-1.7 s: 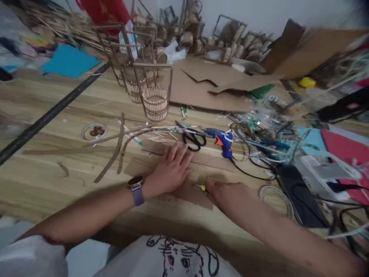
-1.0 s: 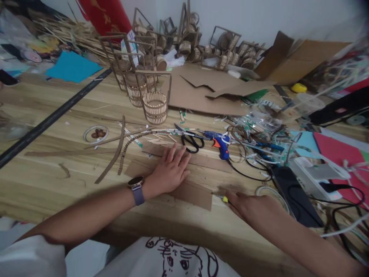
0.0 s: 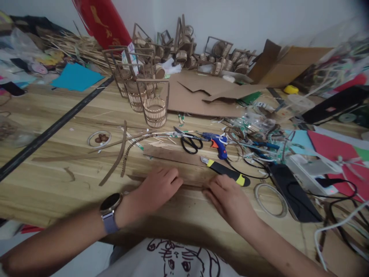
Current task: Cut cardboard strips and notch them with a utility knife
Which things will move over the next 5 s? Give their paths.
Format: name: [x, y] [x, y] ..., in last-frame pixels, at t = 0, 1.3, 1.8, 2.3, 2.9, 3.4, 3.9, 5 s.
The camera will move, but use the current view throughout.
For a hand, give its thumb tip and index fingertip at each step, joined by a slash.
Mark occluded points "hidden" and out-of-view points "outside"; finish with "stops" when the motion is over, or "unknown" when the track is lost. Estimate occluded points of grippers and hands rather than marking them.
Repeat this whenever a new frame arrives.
black and yellow utility knife: [226, 172] [226, 172] [226, 172] [227, 173] [237, 212] [239, 213] [264, 203] [208, 159]
printed rectangular cardboard piece: [173, 183] [177, 194] stops
thin cardboard strip: hidden hidden hidden hidden hidden hidden [181, 205] [202, 162]
left hand: [174, 184]/[173, 185] [167, 201]/[166, 207] [182, 211]/[179, 207] [196, 216]/[194, 218] [196, 215]/[195, 218] [195, 216]/[195, 217] [196, 212]/[196, 217] [200, 184]/[194, 190]
right hand: [204, 189]/[204, 190] [223, 206]/[212, 205] [223, 203]/[221, 208] [233, 180]/[227, 170] [242, 215]/[246, 218] [245, 217]/[250, 218] [268, 207]/[258, 199] [201, 162]/[201, 172]

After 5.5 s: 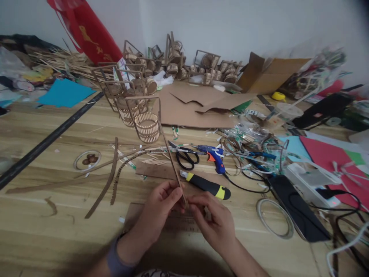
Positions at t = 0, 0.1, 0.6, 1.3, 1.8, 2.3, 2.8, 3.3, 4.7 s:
thin cardboard strip: [174, 168] [174, 168] [176, 169] [175, 167] [175, 165] [175, 167] [196, 172] [194, 173] [192, 170]
left hand: [186, 190]/[183, 192] [187, 190]/[183, 192] [190, 193]/[184, 190] [189, 195]/[183, 191] [187, 196]/[183, 192] [191, 197]/[184, 194] [188, 200]/[190, 212] [184, 207]/[187, 216] [183, 205]/[184, 216]
right hand: [193, 204]/[189, 206] [195, 208]/[190, 209] [195, 208]/[190, 208] [193, 208]/[186, 205] [191, 207]/[186, 208] [193, 209]/[189, 210] [198, 202]/[195, 211] [195, 204]/[192, 212] [191, 205]/[187, 205]

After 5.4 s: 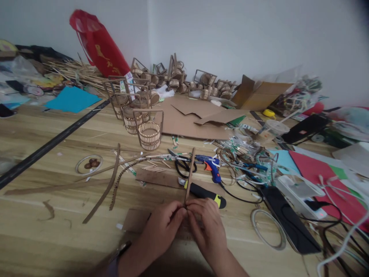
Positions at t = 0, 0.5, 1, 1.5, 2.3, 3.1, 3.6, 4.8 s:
left hand: [184, 209]/[185, 221] [182, 210]/[185, 222] [183, 213]/[184, 225] [185, 210]/[192, 215] [189, 210]/[191, 219] [188, 212]/[188, 223] [188, 209]/[188, 221] [187, 211]/[193, 219]

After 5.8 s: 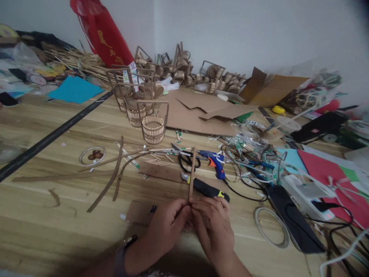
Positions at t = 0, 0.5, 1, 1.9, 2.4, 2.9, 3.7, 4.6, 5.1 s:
thin cardboard strip: [192, 176] [195, 177] [194, 174] [194, 170] [196, 172] [191, 179] [187, 177] [198, 165] [178, 168]
left hand: [191, 207]/[193, 218] [193, 209]/[196, 219] [190, 208]/[192, 220] [189, 206]/[196, 212] [189, 209]/[193, 218] [192, 214]/[194, 221] [187, 210]/[190, 219] [182, 205]/[186, 213] [179, 191]/[181, 201]
right hand: [197, 208]/[190, 208] [201, 209]/[197, 209] [199, 209]/[192, 210] [197, 210]/[190, 209] [198, 209]/[192, 210] [204, 209]/[200, 211] [197, 206]/[192, 204] [204, 197]/[201, 186] [205, 199]/[202, 174]

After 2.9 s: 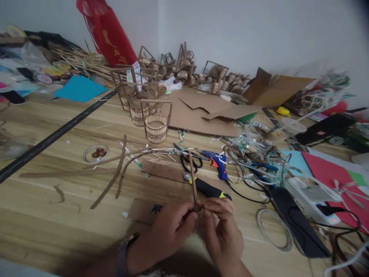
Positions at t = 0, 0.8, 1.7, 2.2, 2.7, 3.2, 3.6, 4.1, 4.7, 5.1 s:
black and yellow utility knife: [208, 189] [208, 189] [206, 191] [207, 195] [202, 213] stops
thin cardboard strip: [193, 178] [190, 177] [200, 165] [181, 167] [191, 167] [197, 167] [196, 164] [193, 167] [196, 165] [199, 165]
left hand: [194, 214]/[197, 220] [189, 210]/[192, 218] [184, 205]/[188, 212] [182, 190]/[184, 201] [180, 194]/[188, 194] [182, 199]/[190, 191] [183, 199]/[191, 191] [184, 200]/[193, 193] [181, 200]/[190, 197] [183, 195]/[189, 201]
right hand: [206, 209]/[202, 210] [199, 206]/[194, 204] [206, 197]/[204, 186] [208, 200]/[204, 174] [197, 215]/[189, 188] [196, 215]/[187, 189] [197, 215]/[189, 188] [198, 213]/[187, 189] [198, 214]/[186, 195] [197, 215]/[187, 193]

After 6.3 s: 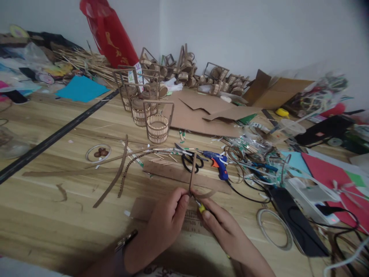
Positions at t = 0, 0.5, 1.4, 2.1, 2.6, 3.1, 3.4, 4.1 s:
black and yellow utility knife: [205, 212] [216, 200] [213, 197] stops
thin cardboard strip: [193, 173] [197, 169] [197, 176] [201, 176] [200, 183] [203, 182] [201, 177] [204, 179]
left hand: [186, 195]/[192, 200] [184, 192]/[188, 198] [188, 206]/[193, 211] [196, 210]/[197, 215] [197, 215]/[200, 222] [201, 217]/[199, 222] [197, 212]/[198, 222] [197, 214]/[199, 221]
right hand: [199, 212]/[186, 196] [208, 200]/[203, 183] [197, 208]/[194, 198] [204, 209]/[201, 209] [208, 213]/[203, 213] [208, 215]/[203, 215] [208, 214]/[200, 212] [209, 215]/[202, 215]

